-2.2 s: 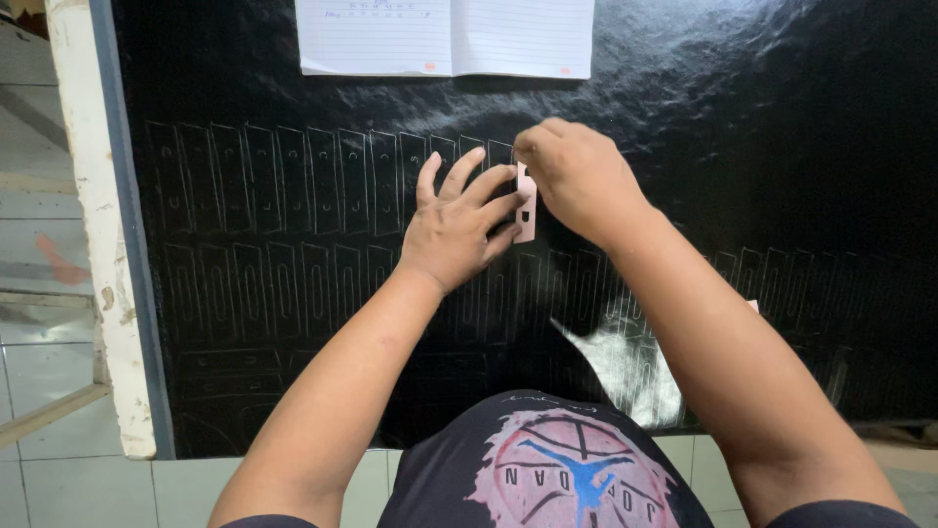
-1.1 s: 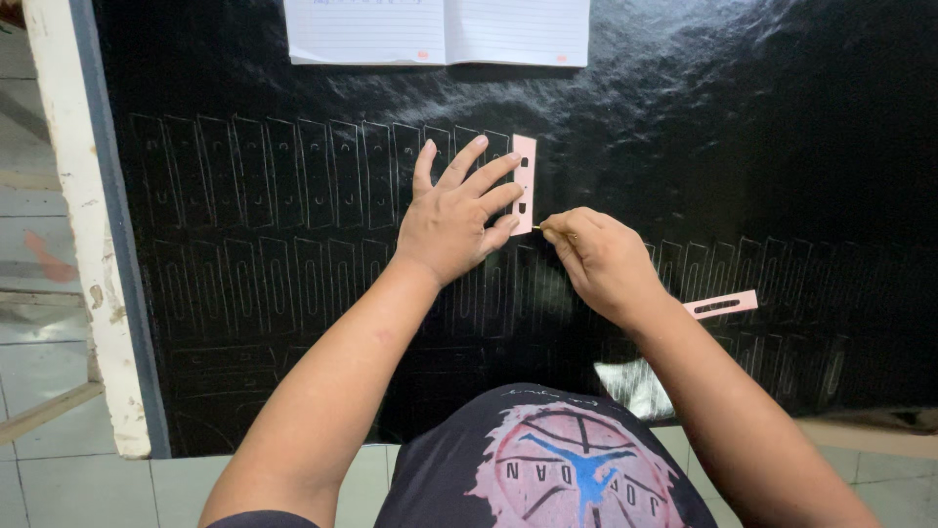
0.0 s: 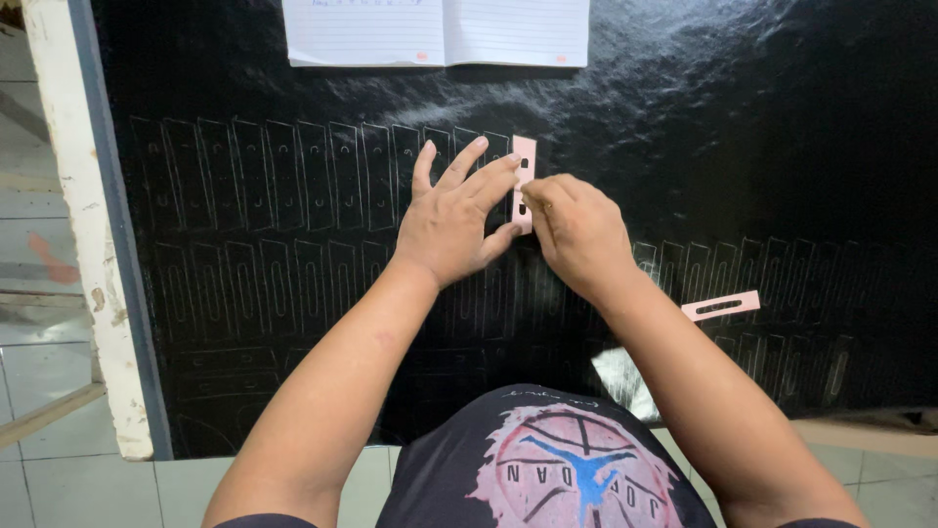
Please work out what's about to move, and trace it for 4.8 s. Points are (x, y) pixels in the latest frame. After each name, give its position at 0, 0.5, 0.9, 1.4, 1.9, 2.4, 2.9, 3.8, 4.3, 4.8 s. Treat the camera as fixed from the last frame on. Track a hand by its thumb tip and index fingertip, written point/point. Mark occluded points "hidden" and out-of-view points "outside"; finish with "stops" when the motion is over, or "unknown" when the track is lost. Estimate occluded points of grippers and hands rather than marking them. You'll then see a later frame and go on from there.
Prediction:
pink template with two small holes: (522, 183) (523, 184) (526, 184) (526, 184) (525, 185) (528, 185) (558, 186) stops
thin gold marking pen: (526, 191) (532, 189) (540, 177) (540, 158) (538, 208) (549, 220) (586, 225) (584, 225) (579, 224) hidden
left hand: (520, 228)/(519, 174) (519, 229)/(519, 169) (518, 231)/(519, 187) (516, 231)/(514, 191) (519, 230)/(515, 190) (512, 233)/(522, 190) (544, 237)/(554, 168) (550, 222)/(554, 183) (552, 218)/(558, 177) (551, 222)/(552, 198)
right hand: (526, 205)/(529, 192) (536, 197)/(539, 189) (545, 183)/(548, 173) (542, 166)/(545, 158) (544, 208)/(546, 200) (564, 215)/(565, 215) (571, 240)/(579, 202) (570, 230)/(578, 198) (570, 226)/(574, 198) (593, 167)/(591, 161)

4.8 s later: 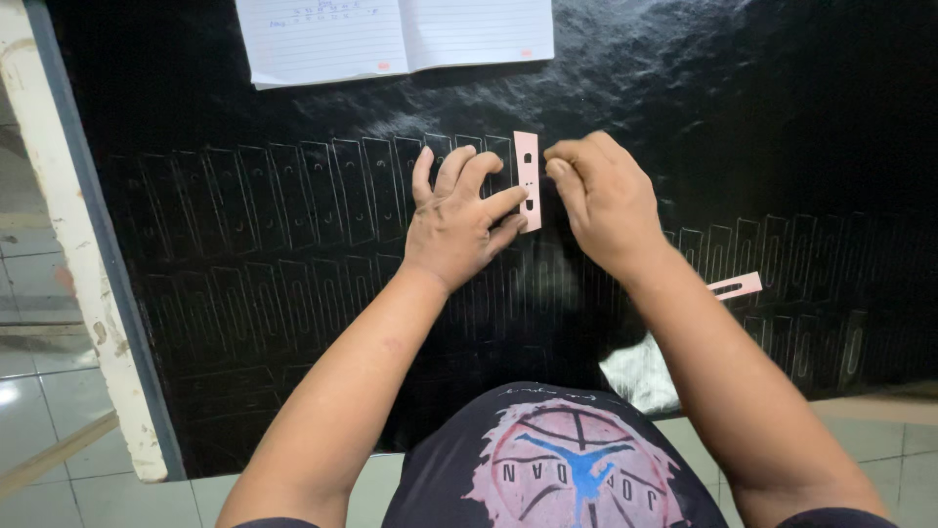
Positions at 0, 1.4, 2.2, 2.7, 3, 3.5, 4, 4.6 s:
thin gold marking pen: hidden hidden (527, 236) (537, 202) (539, 209) (537, 185) (543, 165) (551, 160)
left hand: (523, 224)/(521, 199) (518, 222)/(520, 194) (505, 215)/(518, 194) (518, 227)/(516, 180) stops
right hand: (556, 166)/(555, 159) (545, 174)/(545, 170) (530, 244)/(529, 234) (542, 204)/(543, 199) (540, 215)/(546, 211) (545, 195)/(545, 184) (548, 171)/(548, 165) (545, 164)/(545, 157)

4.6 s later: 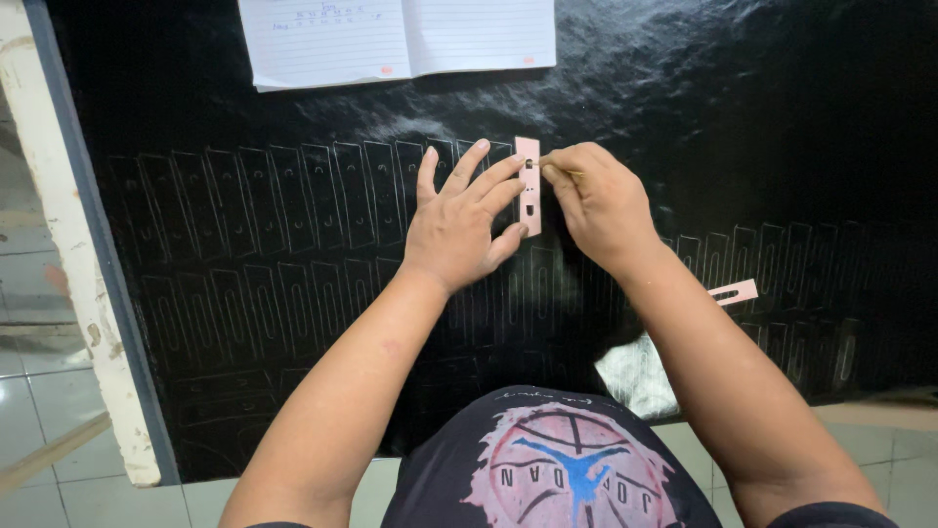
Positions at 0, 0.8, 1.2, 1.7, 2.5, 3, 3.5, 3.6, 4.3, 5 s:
pink template with two small holes: (529, 186) (567, 188) (567, 186) (565, 185) stops
thin gold marking pen: (554, 167) (591, 231) (586, 231) (584, 229) (584, 222) (605, 167) hidden hidden hidden (584, 221)
left hand: (520, 231)/(520, 186) (553, 229)/(561, 170) (555, 214)/(563, 178) (560, 222)/(559, 175) (567, 223)/(558, 168) (558, 229)/(562, 192) (556, 227)/(558, 196) stops
right hand: (548, 171)/(548, 164) (575, 238)/(582, 205) (577, 233)/(579, 204) (573, 233)/(579, 201) (571, 227)/(578, 194) (615, 161)/(610, 154) (561, 169)/(567, 161) (558, 145)/(562, 137) (566, 133)/(571, 126) (588, 229)/(593, 220)

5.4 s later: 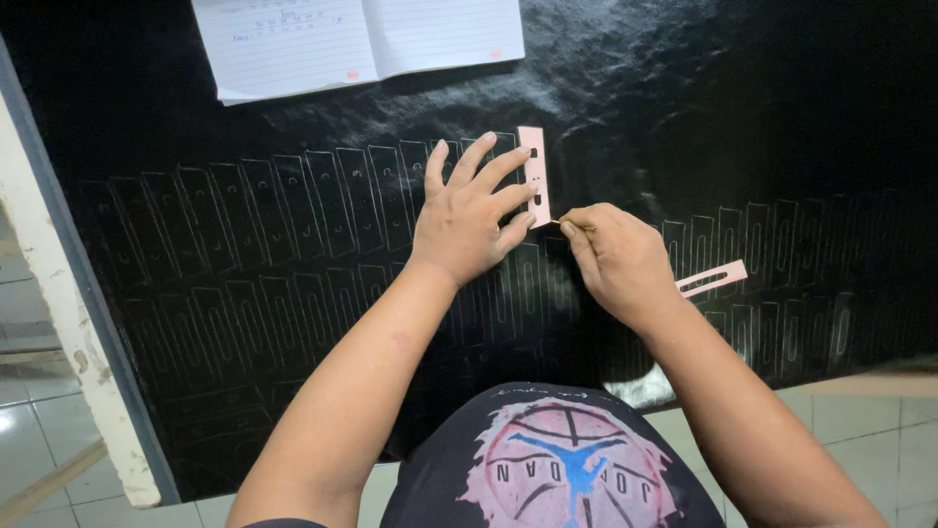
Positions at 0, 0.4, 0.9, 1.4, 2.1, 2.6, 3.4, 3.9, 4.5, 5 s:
pink template with two small holes: (535, 176) (535, 177) (534, 176) (534, 174) (536, 175) (536, 176) (537, 175) (543, 186) (560, 211) (560, 211)
thin gold marking pen: (560, 221) (544, 229) (537, 211) (555, 176) (570, 155) (560, 153) (552, 198) hidden hidden hidden
left hand: (528, 220)/(529, 199) (523, 213)/(529, 196) (531, 227)/(527, 193) (537, 223)/(524, 157) (534, 224)/(529, 189) (533, 226)/(526, 189) (533, 221)/(527, 189) (538, 233)/(532, 193) (568, 335)/(568, 285) (537, 412)/(536, 374)
right hand: (564, 230)/(570, 221) (549, 241)/(553, 231) (540, 215)/(545, 208) (554, 172)/(557, 170) (558, 154)/(556, 147) (546, 152)/(546, 146) (555, 203)/(557, 196) (636, 284)/(625, 259) (709, 413)/(706, 385) (744, 311)/(777, 278)

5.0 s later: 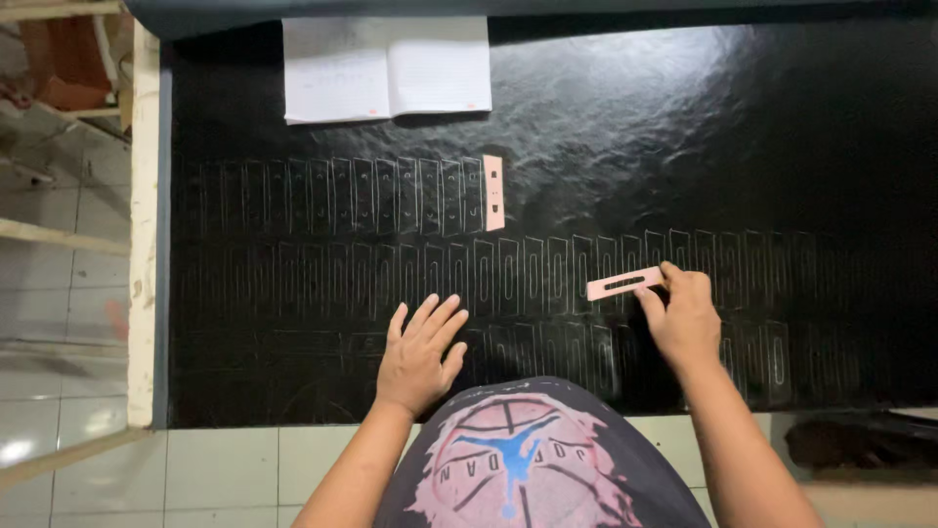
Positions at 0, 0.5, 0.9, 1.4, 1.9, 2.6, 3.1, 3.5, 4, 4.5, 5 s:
pink template with two small holes: (494, 192) (493, 183) (513, 181) stops
pink template with a long slot: (626, 283) (502, 307) stops
left hand: (461, 349)/(462, 314) (459, 315)/(461, 295) (491, 218)/(487, 177) (509, 216)/(505, 165) (503, 203)/(507, 165) (505, 204)/(505, 168) (506, 204)/(509, 180) (503, 203)/(509, 181) (500, 205)/(506, 179) (502, 198)/(506, 174) (502, 201)/(503, 184)
right hand: (640, 288)/(665, 262) (501, 243)/(498, 219) (515, 224)/(512, 196) (525, 215)/(525, 188) (523, 211)/(523, 182) (520, 212)/(519, 182) (524, 215)/(520, 184) (511, 148)/(516, 148) (500, 142)/(505, 141) (514, 137)/(518, 134) (525, 206)/(527, 200)

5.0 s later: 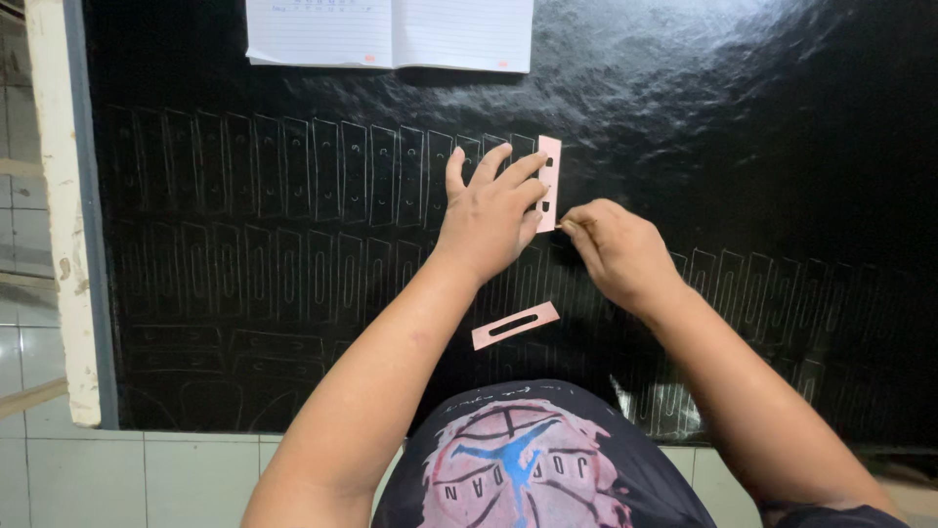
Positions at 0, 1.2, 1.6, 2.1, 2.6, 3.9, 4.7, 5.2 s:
pink template with two small holes: (548, 183) (547, 183) (548, 183) (547, 182) (547, 182) (588, 187) (582, 185) (582, 183)
thin gold marking pen: (561, 226) (558, 206) (561, 200) (570, 180) (580, 158) (606, 206) (598, 208) (597, 207)
left hand: (536, 216)/(540, 194) (537, 231)/(537, 190) (537, 232)/(535, 199) (537, 231)/(535, 198) (537, 230)/(534, 199) (565, 216)/(580, 178) stops
right hand: (567, 230)/(570, 222) (561, 203)/(564, 198) (564, 198)/(568, 193) (568, 181)/(568, 177) (575, 157)/(575, 153) (588, 233)/(605, 181) (582, 235)/(596, 176) (580, 230)/(593, 175)

